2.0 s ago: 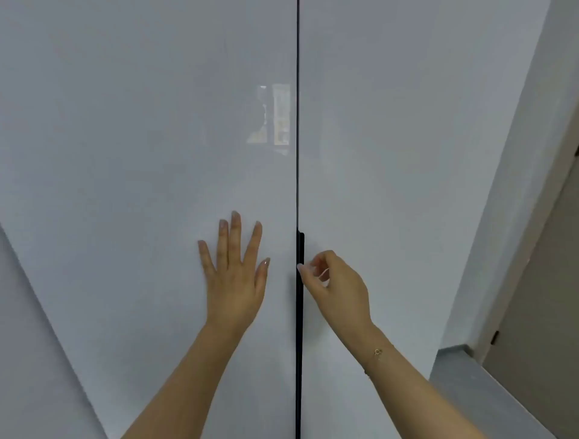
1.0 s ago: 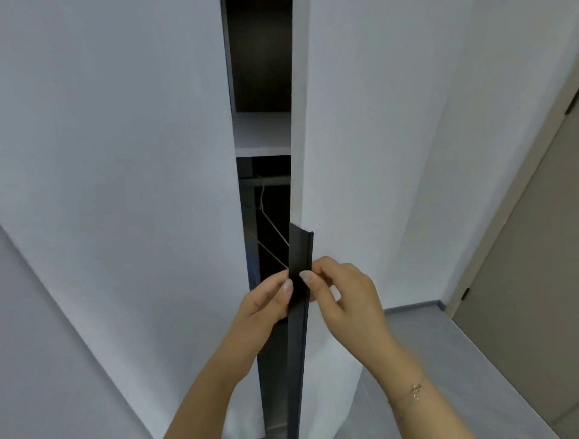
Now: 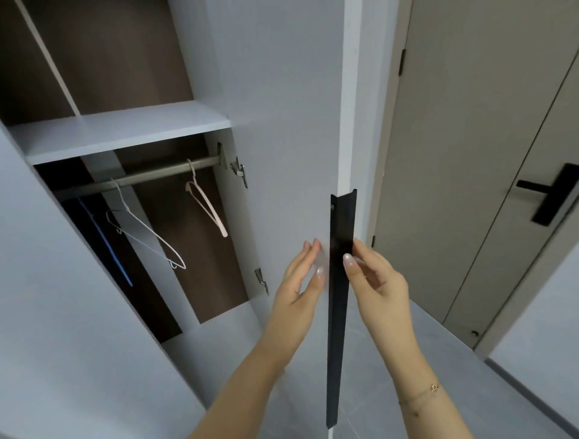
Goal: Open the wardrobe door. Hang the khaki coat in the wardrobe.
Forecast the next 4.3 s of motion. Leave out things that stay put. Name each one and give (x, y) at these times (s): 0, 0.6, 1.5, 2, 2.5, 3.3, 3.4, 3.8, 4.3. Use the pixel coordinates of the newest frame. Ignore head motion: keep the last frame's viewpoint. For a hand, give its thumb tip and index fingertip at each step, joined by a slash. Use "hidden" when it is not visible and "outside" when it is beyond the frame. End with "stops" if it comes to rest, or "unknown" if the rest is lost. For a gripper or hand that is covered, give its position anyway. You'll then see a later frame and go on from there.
white wardrobe door with black handle: (294, 181) (269, 254) (269, 254) (269, 254) hidden hidden hidden hidden hidden
plain white wardrobe door: (63, 317) (63, 317) outside outside hidden outside outside outside hidden
left hand: (326, 269)/(322, 238) (107, 287)/(115, 264) (56, 240)/(11, 226) (0, 313)/outside outside outside outside unknown
right hand: (345, 256)/(343, 235) (160, 283)/(151, 270) (58, 213)/(45, 226) (7, 280)/outside outside outside outside outside unknown

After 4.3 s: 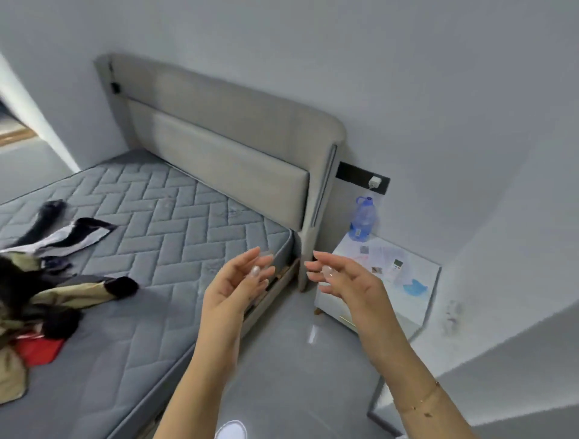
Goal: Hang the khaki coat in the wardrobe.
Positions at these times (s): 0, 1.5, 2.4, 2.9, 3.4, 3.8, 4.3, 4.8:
khaki coat with black panels: (32, 303) (32, 303) (19, 337) (63, 311) (129, 317) (135, 322) (145, 325) (103, 318)
left hand: (255, 274)/(259, 250) outside outside outside (79, 269)/(81, 266) (73, 260)/(62, 258) (78, 267)/(81, 267) outside
right hand: (321, 269)/(308, 254) outside outside (60, 248)/(58, 245) (144, 250)/(155, 244) (110, 264)/(114, 262) (83, 276)/(80, 267) (56, 250)/(65, 248)

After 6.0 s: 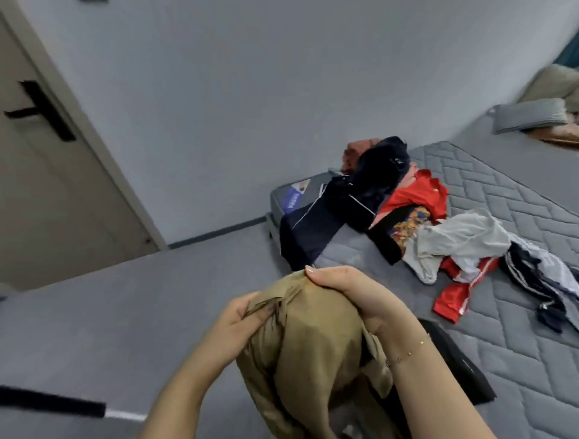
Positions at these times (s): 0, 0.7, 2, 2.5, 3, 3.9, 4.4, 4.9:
khaki coat with black panels: (317, 362) outside hidden hidden hidden outside outside outside
left hand: (276, 296)/(286, 307) outside unknown
right hand: (300, 273)/(288, 288) outside unknown

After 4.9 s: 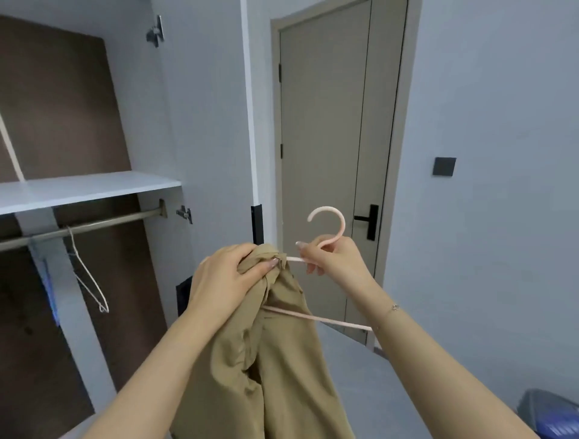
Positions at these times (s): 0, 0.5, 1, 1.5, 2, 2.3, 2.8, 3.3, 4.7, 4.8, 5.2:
khaki coat with black panels: (267, 362) (222, 361) (115, 417) outside (164, 429) (191, 416) (221, 419) (160, 430) outside outside outside
pink plastic hanger: (312, 281) (262, 234) (166, 279) (112, 291) (137, 353) (180, 350) (187, 331) (185, 324) (106, 360) (99, 352) (88, 359)
left hand: (276, 256)/(267, 261) (188, 225)/(199, 224) (97, 268)/(110, 266) (13, 288)/(44, 284) (76, 353)/(78, 340) (143, 353)/(117, 366) (145, 346)/(128, 354) (149, 313)/(124, 327) (45, 400)/(28, 410) (27, 400)/(11, 406) (15, 383)/(0, 383)
right hand: (299, 244)/(302, 261) (287, 316)/(277, 302) outside/(132, 418) (165, 406)/(166, 417) (229, 288)/(243, 294) (252, 273)/(254, 282) (278, 272)/(276, 279) outside/(219, 392) (169, 289)/(162, 304) (172, 297)/(166, 302) (132, 324)/(139, 338)

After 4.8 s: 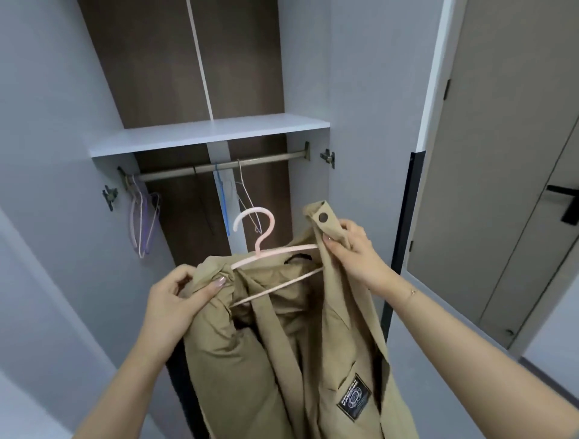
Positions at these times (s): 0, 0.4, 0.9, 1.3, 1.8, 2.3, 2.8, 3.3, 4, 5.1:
khaki coat with black panels: (285, 348) (270, 344) (271, 324) (254, 234) (237, 130) (242, 155) (245, 169) (242, 178) (229, 175) (234, 184)
pink plastic hanger: (264, 264) (257, 266) (251, 255) (247, 170) (233, 54) (235, 121) (235, 126) (234, 111) (240, 118) (240, 118)
left hand: (222, 283)/(213, 283) (213, 267)/(206, 265) (205, 263)/(207, 245) (215, 166)/(219, 172) (208, 38)/(207, 45) (221, 112)/(217, 115) (221, 117)/(212, 120) (223, 112)/(225, 110) (260, 240)/(265, 238) (263, 252)/(267, 250)
right hand: (323, 234)/(318, 237) (289, 249)/(293, 263) (281, 217)/(291, 237) (275, 137)/(275, 138) (254, 36)/(254, 45) (246, 110)/(250, 111) (245, 114)/(250, 117) (253, 109)/(251, 109) (301, 223)/(294, 225) (304, 229)/(303, 241)

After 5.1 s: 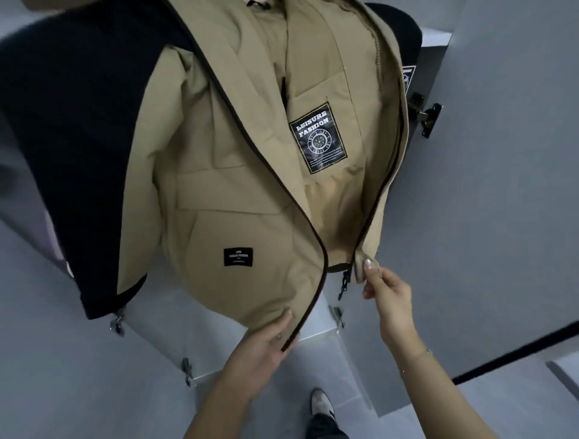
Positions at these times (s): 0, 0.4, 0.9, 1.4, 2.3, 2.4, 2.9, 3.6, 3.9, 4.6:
khaki coat with black panels: (240, 163) (242, 176) (257, 169) (268, 166) (289, 165) stops
left hand: (295, 315)/(299, 301) (321, 303)/(331, 283) (363, 307)/(373, 317) (364, 289)/(355, 279) (382, 289)/(371, 274) (382, 294)/(369, 278) (397, 322)/(384, 305) (385, 304)/(375, 289) (381, 299)/(377, 290) (378, 295)/(361, 279)
right hand: (369, 262)/(364, 285) (380, 312)/(360, 316) (394, 304)/(375, 320) (377, 292)/(354, 309) (411, 303)/(399, 289) (410, 303)/(400, 291) (415, 302)/(419, 309) (409, 313)/(401, 307) (409, 314)/(411, 317) (401, 313)/(390, 305)

